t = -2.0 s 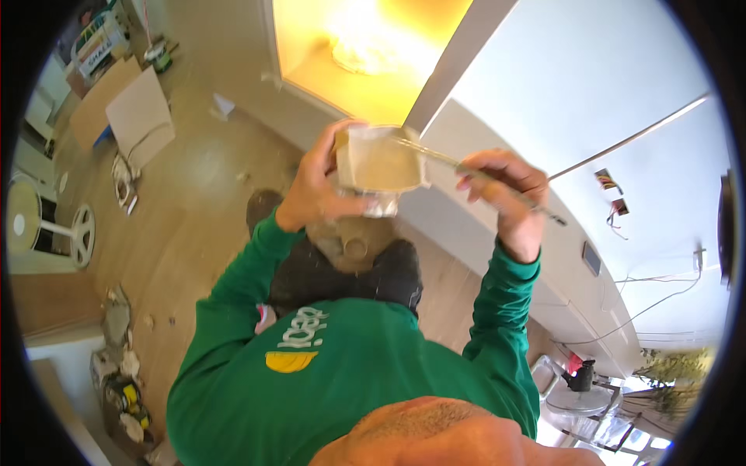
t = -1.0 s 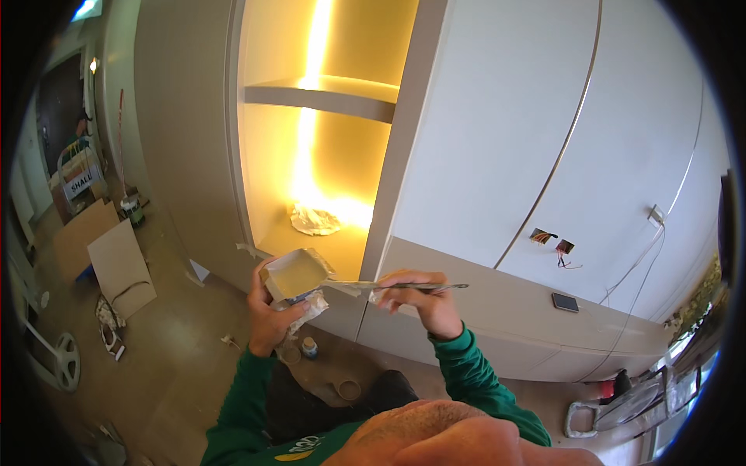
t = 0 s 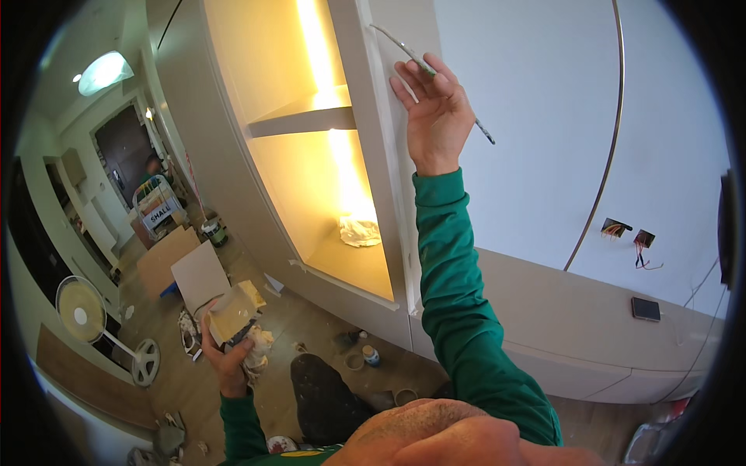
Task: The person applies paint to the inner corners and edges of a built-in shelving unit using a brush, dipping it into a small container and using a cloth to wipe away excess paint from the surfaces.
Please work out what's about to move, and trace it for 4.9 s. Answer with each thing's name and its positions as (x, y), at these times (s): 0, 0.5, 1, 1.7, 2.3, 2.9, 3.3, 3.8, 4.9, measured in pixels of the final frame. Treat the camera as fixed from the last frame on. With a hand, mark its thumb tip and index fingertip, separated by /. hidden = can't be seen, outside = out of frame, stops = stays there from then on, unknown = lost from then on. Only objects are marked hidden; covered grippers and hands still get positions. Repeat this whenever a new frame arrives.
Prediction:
small square paint container: (233, 313) (242, 311) (243, 310) (245, 311) (247, 311) stops
thin long paintbrush: (437, 77) (438, 75) (437, 64) (438, 78) (445, 80) (434, 67) (436, 81) (440, 113) (444, 45)
left hand: (247, 344)/(219, 300) (252, 342)/(225, 299) (254, 341)/(228, 298) (255, 340)/(229, 298) (258, 340)/(231, 297) stops
right hand: (441, 78)/(423, 55) (441, 75)/(423, 55) (440, 66)/(422, 45) (439, 77)/(420, 57) (448, 82)/(429, 60) (437, 69)/(418, 48) (438, 82)/(420, 62) (442, 115)/(424, 96) (455, 46)/(421, 27)

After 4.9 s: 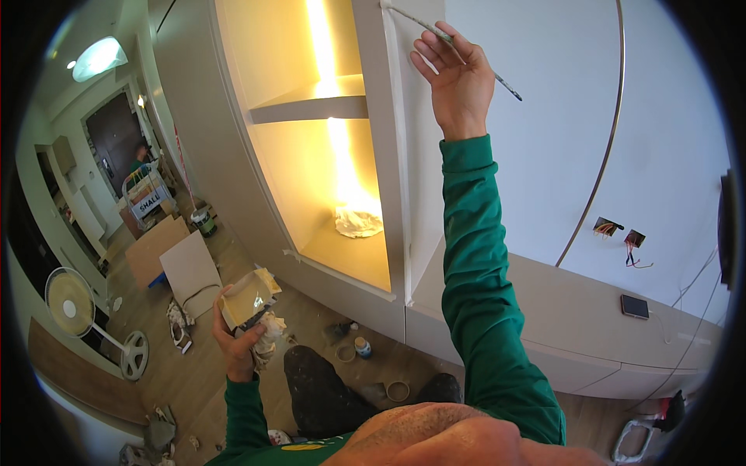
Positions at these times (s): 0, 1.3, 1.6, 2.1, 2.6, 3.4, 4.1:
small square paint container: (248, 298) (345, 285) (358, 292) (354, 280) (358, 270) (273, 291) (278, 289)
thin long paintbrush: (458, 45) (436, 278) (419, 288) (427, 305) (441, 304) (457, 135) (455, 107)
crumpled white cloth: (269, 336) (356, 319) (364, 323) (363, 311) (371, 300) (293, 322) (298, 320)
left hand: (258, 329)/(232, 287) (350, 316)/(327, 262) (364, 324)/(341, 268) (361, 310)/(337, 260) (365, 298)/(337, 248) (284, 319)/(253, 277) (288, 317)/(258, 276)
right hand: (469, 48)/(437, 26) (436, 278)/(418, 264) (403, 289)/(393, 282) (422, 305)/(414, 294) (438, 306)/(424, 293) (472, 139)/(448, 124) (467, 106)/(444, 95)

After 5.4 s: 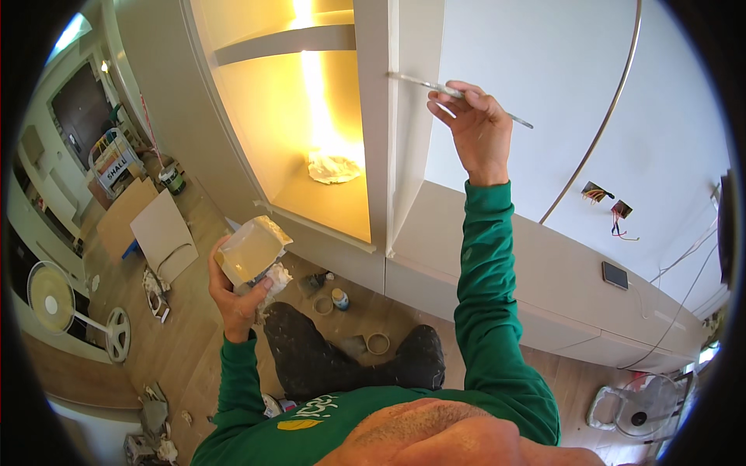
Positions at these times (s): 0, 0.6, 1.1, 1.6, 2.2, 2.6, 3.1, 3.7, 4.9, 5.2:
small square paint container: (252, 250) (256, 252) (258, 253) (261, 253) (343, 261) (384, 271) (459, 258) (468, 253) (430, 275) (362, 296)
thin long paintbrush: (463, 96) (459, 130) (458, 118) (460, 91) (415, 256) (429, 278) (488, 262) (492, 259) (460, 271) (392, 285)
crumpled white cloth: (275, 283) (279, 283) (281, 284) (284, 284) (355, 303) (369, 320) (276, 196) outside (343, 308) (323, 336)
left hand: (264, 280)/(230, 237) (267, 281)/(234, 238) (269, 283)/(235, 238) (273, 283)/(239, 238) (347, 299)/(323, 231) (377, 313)/(368, 242) (273, 160)/(293, 143) outside (345, 301)/(351, 286) (350, 347)/(330, 270)
right hand: (471, 94)/(448, 82) (464, 126)/(443, 116) (462, 114)/(438, 105) (466, 91)/(441, 80) (426, 269)/(401, 230) (409, 315)/(401, 234) (477, 292)/(476, 227) (487, 281)/(483, 228) (444, 307)/(453, 240) (371, 331)/(384, 257)

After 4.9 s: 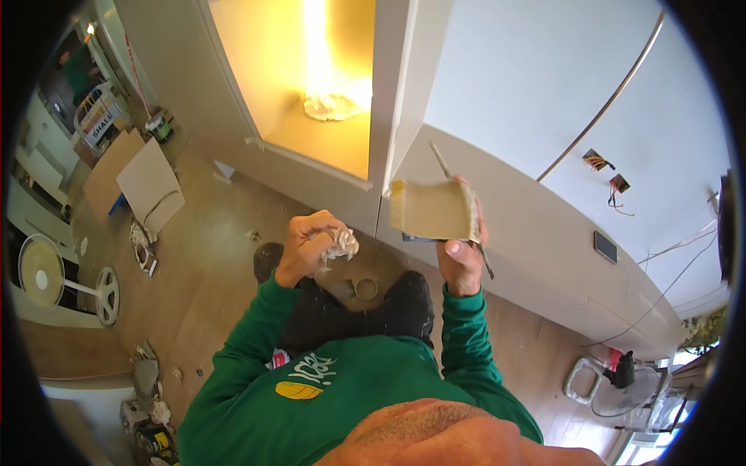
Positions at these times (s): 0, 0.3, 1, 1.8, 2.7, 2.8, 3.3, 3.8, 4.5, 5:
small square paint container: (434, 211) (361, 229) (311, 228) (324, 213) (310, 175) (289, 169) (212, 202) stops
thin long paintbrush: (464, 210) (394, 219) (419, 230) (393, 227) (413, 216) (445, 183) outside outside stops
crumpled white cloth: (338, 245) (319, 273) (301, 275) (315, 252) (313, 222) (294, 220) (228, 263) (229, 261) stops
left hand: (340, 237)/(348, 222) (347, 284)/(328, 201) (313, 263)/(291, 203) (330, 250)/(304, 184) (313, 208)/(277, 152) (294, 203)/(256, 149) (220, 235)/(183, 193) (218, 235)/(185, 194) (220, 234)/(190, 193) (223, 233)/(192, 192)
right hand: (448, 243)/(457, 179) (371, 267)/(385, 191) (432, 227)/(410, 215) (375, 226)/(369, 218) (413, 201)/(399, 199) (447, 168)/(428, 163) outside outside stops

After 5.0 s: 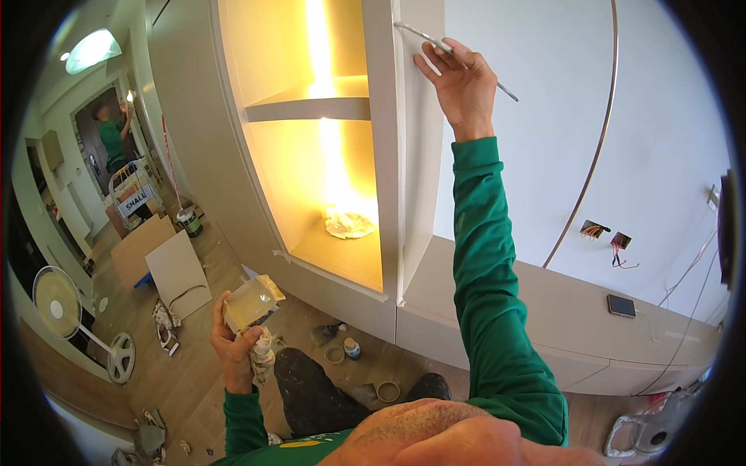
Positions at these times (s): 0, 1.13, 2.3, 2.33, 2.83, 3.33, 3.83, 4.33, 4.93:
small square paint container: (252, 304) (254, 298) (425, 289) (429, 289) (454, 296) (464, 293) (463, 295) (460, 302) (467, 300)
thin long paintbrush: (459, 56) (458, 40) (489, 307) (494, 308) (513, 320) (521, 318) (519, 321) stops
crumpled white cloth: (263, 352) (265, 348) (346, 327) (340, 320) (303, 133) (385, 57) (383, 39) (354, 84) outside
left hand: (257, 329)/(230, 291) (258, 326)/(232, 286) (349, 294)/(367, 271) (339, 286)/(361, 272) (366, 93)/(376, 69) (360, 70)/(389, 40) (361, 51)/(385, 22) (347, 104)/(362, 74) outside
right hand: (461, 50)/(445, 42) (458, 33)/(441, 24) (457, 276)/(432, 282) (464, 276)/(438, 282) (489, 286)/(464, 288) (499, 283)/(474, 284) (495, 286)/(471, 288) (494, 293)/(470, 294) (498, 293)/(477, 293)

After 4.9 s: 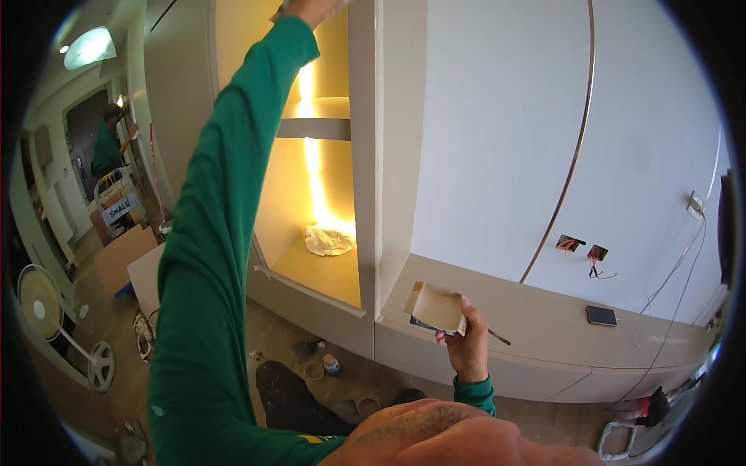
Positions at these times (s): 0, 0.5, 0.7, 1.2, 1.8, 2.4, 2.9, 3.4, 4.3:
small square paint container: (437, 309) (423, 316) (422, 312) (426, 315) (426, 322) (439, 328) (415, 346) (357, 385) (337, 360)
thin long paintbrush: (491, 332) (481, 336) (480, 336) (483, 336) (483, 343) (494, 351) (472, 366) (394, 379) (435, 363)
crumpled white cloth: (280, 14) (350, 17) (350, 57) (351, 160) (354, 254) (361, 268) (316, 379) (334, 414) (336, 396)
left hand: outside (341, 10)/outside outside outside (347, 262)/(360, 244) (353, 275)/(363, 253) (322, 355)/(326, 359) (347, 414)/(339, 356) (340, 384)/(317, 342)
right hand: (467, 301)/(447, 302) (455, 306)/(434, 308) (455, 304)/(434, 306) (459, 306)/(438, 307) (458, 313)/(436, 315) (472, 319)/(450, 322) (444, 338)/(428, 337) (382, 371)/(368, 365) (433, 358)/(422, 349)

